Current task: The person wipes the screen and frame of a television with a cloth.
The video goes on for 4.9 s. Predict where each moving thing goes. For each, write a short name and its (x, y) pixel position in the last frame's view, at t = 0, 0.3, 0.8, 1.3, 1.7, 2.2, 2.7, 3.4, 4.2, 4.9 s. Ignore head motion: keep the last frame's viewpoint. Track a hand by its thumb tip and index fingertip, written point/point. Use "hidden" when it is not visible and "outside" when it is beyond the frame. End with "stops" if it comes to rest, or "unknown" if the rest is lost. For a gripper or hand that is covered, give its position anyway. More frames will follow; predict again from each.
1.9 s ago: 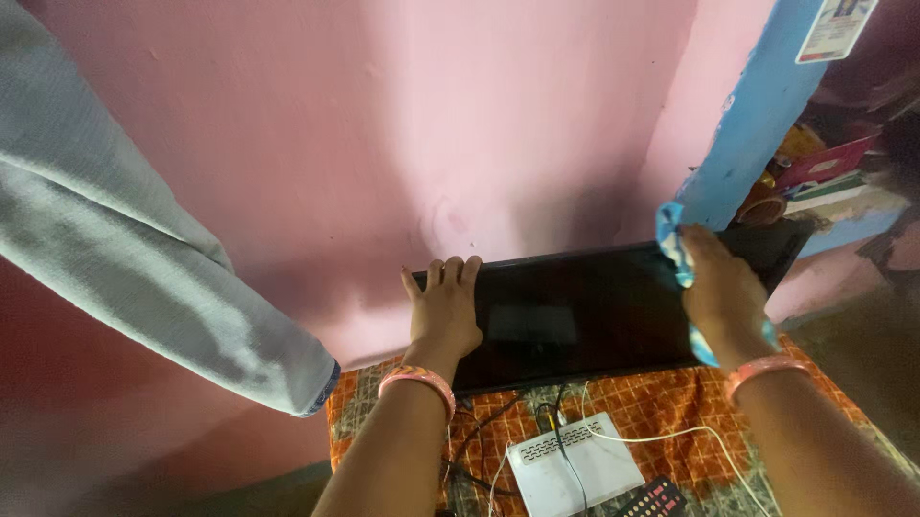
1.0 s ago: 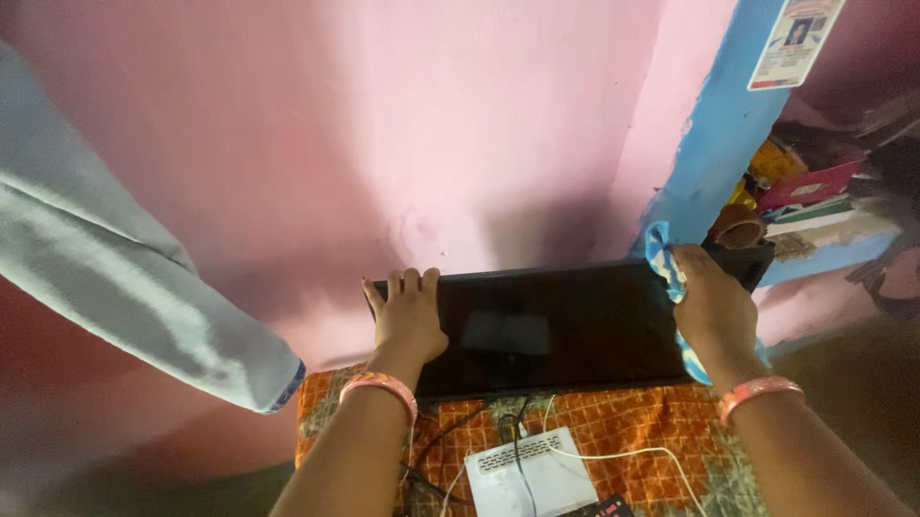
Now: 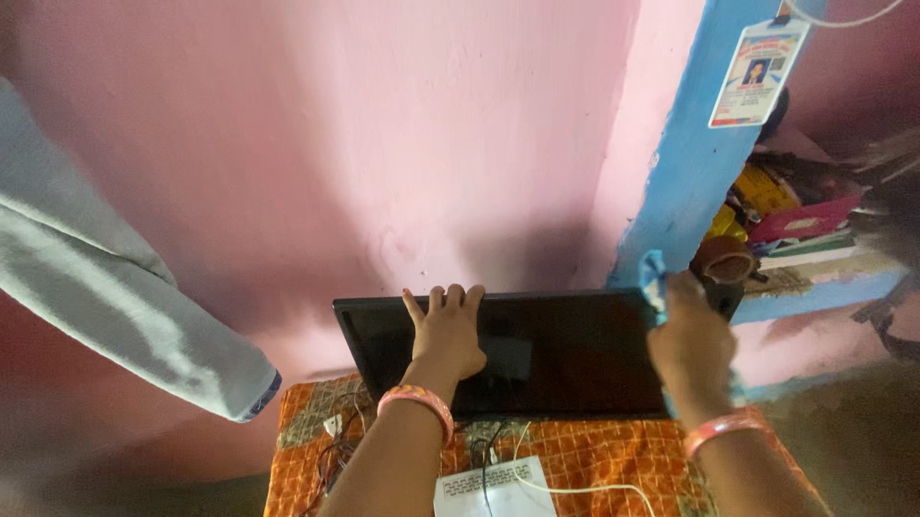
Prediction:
blue and white patterned cloth: (667, 322) (535, 339) (663, 319) (557, 339) (572, 318) (526, 321) (508, 307) (511, 312) (496, 304) (562, 306)
left hand: (465, 357)/(474, 292) (467, 350)/(473, 291) (472, 354)/(475, 291) (462, 356)/(470, 288) (446, 325)/(450, 274) (449, 331)/(460, 274) (409, 318)/(421, 270) (405, 327)/(415, 280) (400, 329)/(408, 280) (400, 332)/(407, 280)
right hand: (671, 319)/(670, 275) (550, 333)/(523, 276) (660, 324)/(663, 279) (564, 327)/(543, 291) (577, 302)/(564, 275) (531, 316)/(517, 275) (513, 301)/(502, 263) (519, 302)/(507, 275) (504, 312)/(497, 272) (561, 302)/(559, 270)

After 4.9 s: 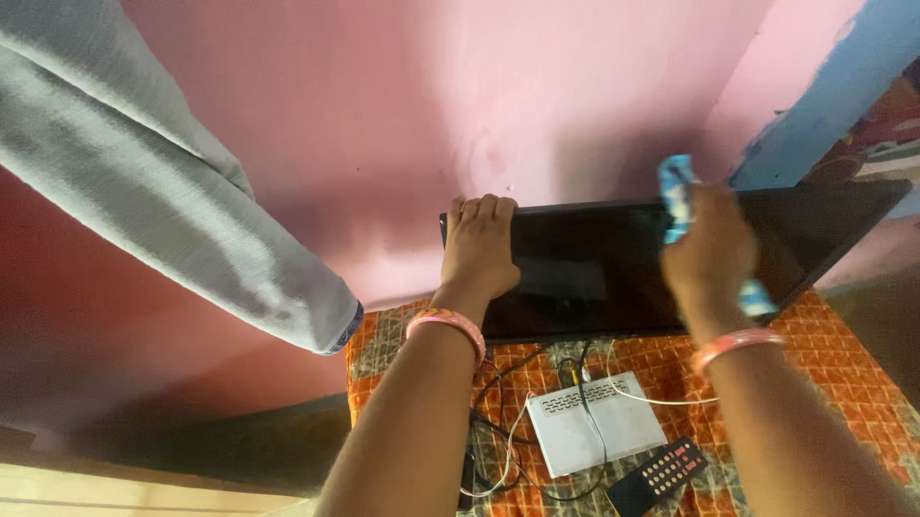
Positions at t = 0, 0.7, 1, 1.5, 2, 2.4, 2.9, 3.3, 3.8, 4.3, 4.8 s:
blue and white patterned cloth: (693, 230) (775, 231) (660, 256) (874, 221) (830, 238) (779, 251) (842, 240) (738, 250) (755, 224) (739, 219) (586, 237)
left hand: (502, 267)/(507, 207) (520, 262)/(516, 200) (639, 254)/(634, 193) (625, 268)/(633, 198) (621, 267)/(627, 203) (632, 267)/(629, 214) (625, 270)/(630, 217) (626, 264)/(631, 211) (603, 267)/(617, 215) (548, 256)/(531, 231) (528, 272)/(514, 236)
right hand: (690, 225)/(692, 188) (783, 214)/(777, 177) (689, 248)/(673, 197) (870, 219)/(876, 171) (849, 234)/(836, 188) (784, 239)/(773, 201) (856, 203)/(846, 199) (748, 209)/(731, 202) (776, 212)/(752, 202) (757, 213)/(749, 200) (590, 242)/(586, 238)

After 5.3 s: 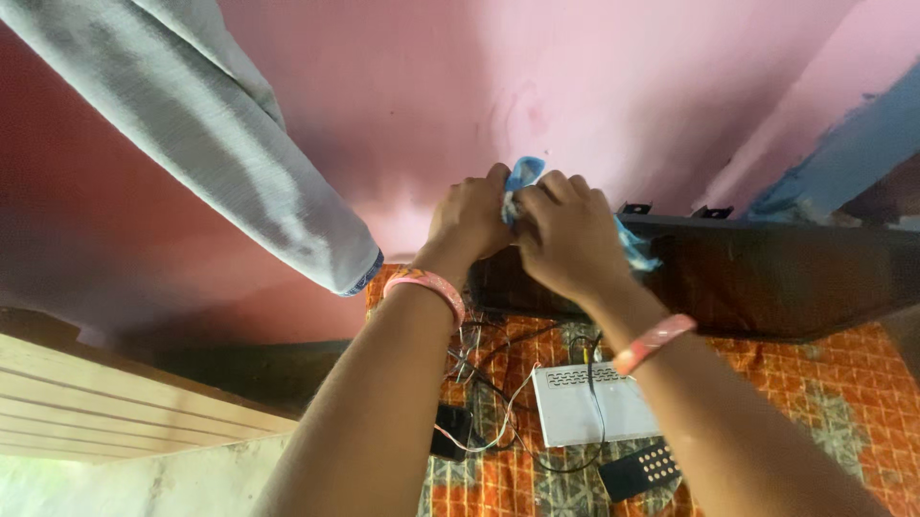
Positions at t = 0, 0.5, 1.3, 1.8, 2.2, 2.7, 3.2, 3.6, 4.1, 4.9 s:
blue and white patterned cloth: (543, 210) (712, 233) (700, 225) (528, 213) (568, 217) (609, 225) (596, 225) (508, 213) (707, 229) (737, 241)
left hand: (517, 233)/(500, 190) (523, 240)/(501, 181) (508, 234)/(495, 173) (511, 236)/(502, 169) (505, 238)/(497, 170) (502, 240)/(495, 174) (501, 239)/(492, 182) (501, 238)/(492, 192) (552, 242)/(592, 190) (644, 258)/(662, 199)
right hand: (525, 233)/(522, 213) (714, 201)/(713, 204) (697, 215)/(695, 198) (523, 220)/(520, 201) (558, 217)/(557, 201) (593, 224)/(593, 201) (581, 222)/(581, 199) (534, 239)/(515, 215) (707, 251)/(698, 218) (747, 265)/(736, 222)

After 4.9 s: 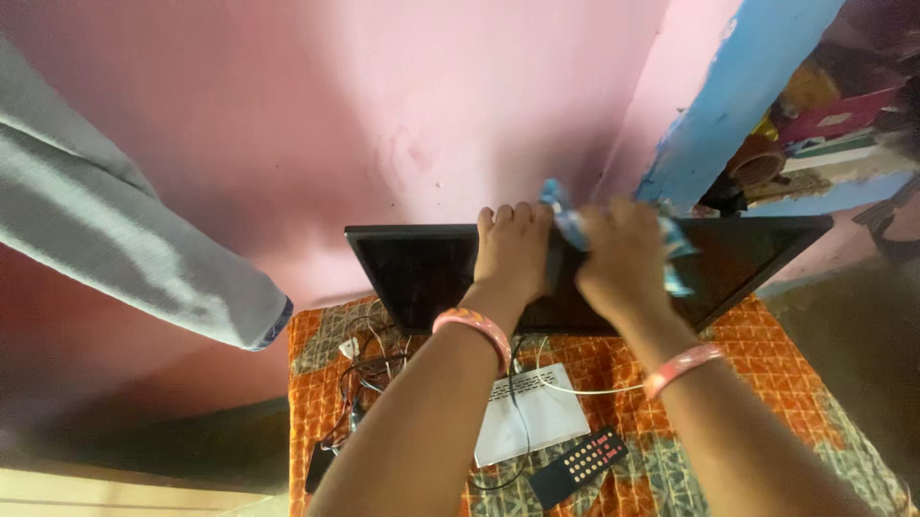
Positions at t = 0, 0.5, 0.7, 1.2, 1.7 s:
blue and white patterned cloth: (597, 236) (752, 230) (648, 232) (774, 236) (755, 231)
left hand: (531, 261)/(535, 208) (542, 271)/(545, 208) (584, 243)/(589, 198) (586, 234)/(588, 213) (588, 236)/(587, 215)
right hand: (609, 255)/(592, 220) (756, 236)/(752, 203) (670, 250)/(653, 219) (772, 241)/(776, 208) (750, 236)/(734, 207)

